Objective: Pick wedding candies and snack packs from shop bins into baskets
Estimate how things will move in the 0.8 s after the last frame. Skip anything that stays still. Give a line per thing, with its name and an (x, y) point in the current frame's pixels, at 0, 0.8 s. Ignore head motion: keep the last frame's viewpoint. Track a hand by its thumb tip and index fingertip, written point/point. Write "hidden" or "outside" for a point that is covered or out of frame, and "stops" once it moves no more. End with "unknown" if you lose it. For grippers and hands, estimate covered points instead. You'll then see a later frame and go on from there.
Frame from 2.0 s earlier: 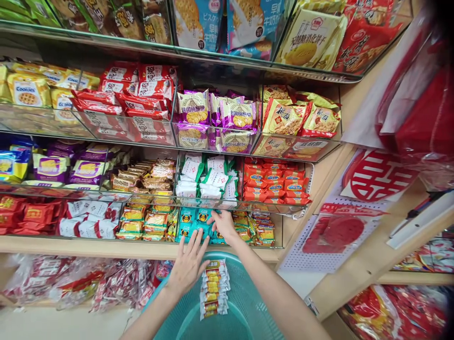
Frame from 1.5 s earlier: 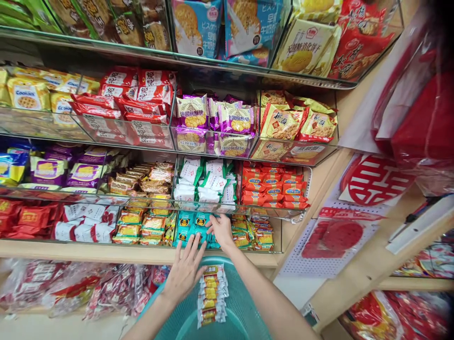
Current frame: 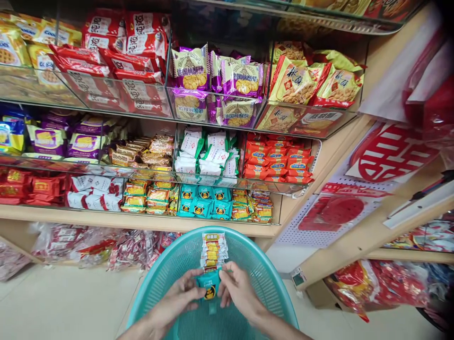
left hand: (205, 291)/(206, 273) (219, 293)/(215, 288)
right hand: (218, 269)/(220, 276) (224, 281)/(222, 284)

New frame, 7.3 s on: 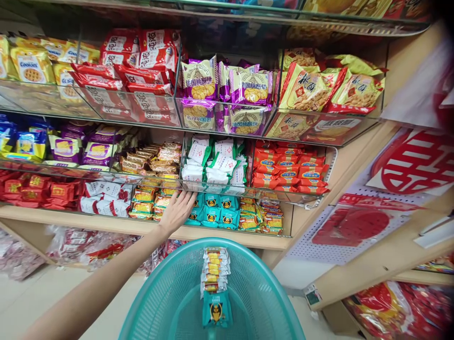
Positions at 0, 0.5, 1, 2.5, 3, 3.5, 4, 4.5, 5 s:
teal snack packet: hidden hidden (215, 272) (218, 300) (220, 298) (220, 303) stops
left hand: (191, 205)/(197, 193) (190, 206)/(194, 203) (214, 269)/(213, 260) (210, 305)/(209, 296) unknown

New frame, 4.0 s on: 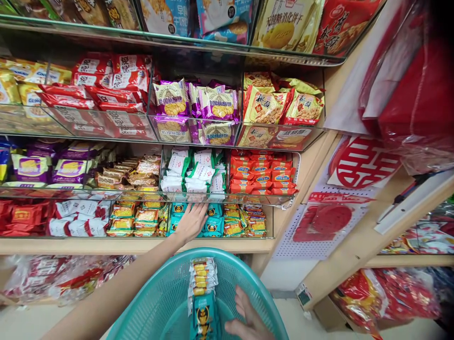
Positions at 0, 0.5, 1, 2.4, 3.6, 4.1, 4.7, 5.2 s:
teal snack packet: hidden hidden hidden (202, 310) (199, 298) stops
left hand: (206, 215)/(209, 203) (208, 218)/(210, 204) (211, 215)/(211, 205) (208, 296)/(203, 284) (197, 290)/(194, 284) (205, 230)/(210, 221) (212, 228)/(215, 220) (213, 228)/(215, 223)
right hand: (229, 326)/(235, 289) (205, 257)/(209, 239) (212, 238)/(209, 229) (215, 289)/(216, 289) (212, 300)/(212, 296) (216, 303)/(216, 300) (220, 302)/(218, 303) (224, 303)/(222, 303)

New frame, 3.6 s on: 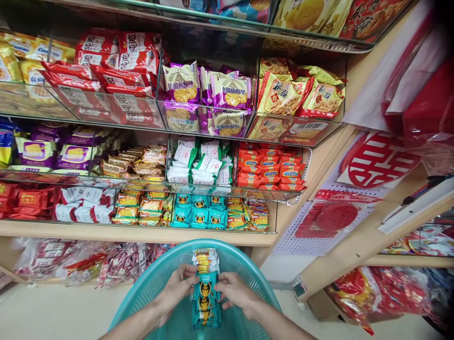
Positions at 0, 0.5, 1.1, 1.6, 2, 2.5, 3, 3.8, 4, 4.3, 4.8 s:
teal snack packet: (206, 286) (204, 311) stops
teal snack packet: hidden hidden hidden (219, 217) (208, 282) (206, 297) (206, 289) (206, 288) (207, 287) (206, 289) (206, 301)
left hand: (200, 278)/(197, 273) (210, 222)/(215, 213) (216, 220)/(219, 212) (218, 220)/(220, 216) (211, 277)/(208, 258) (209, 284)/(204, 268) (203, 281)/(194, 269) (202, 274)/(193, 267) (201, 273)/(193, 267) (200, 272)/(191, 268) (196, 213)/(199, 207)
right hand: (215, 288)/(214, 284) (218, 291)/(218, 289) (222, 290)/(220, 291) (226, 291)/(224, 291) (225, 268)/(223, 272) (215, 274)/(217, 282) (216, 275)/(217, 279) (218, 278)/(218, 279) (218, 275)/(219, 279) (220, 274)/(220, 278) (223, 278)/(223, 281)

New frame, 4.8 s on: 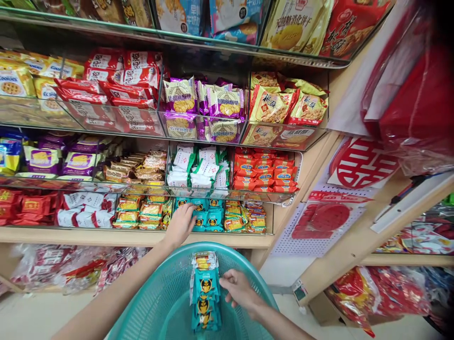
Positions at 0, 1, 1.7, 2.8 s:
left hand: (195, 215)/(198, 209) (199, 208)/(201, 198) (199, 223)/(203, 217) (201, 275)/(193, 264)
right hand: (222, 278)/(222, 281) (227, 282)/(226, 277) (227, 280)/(228, 276) (210, 267)/(217, 276)

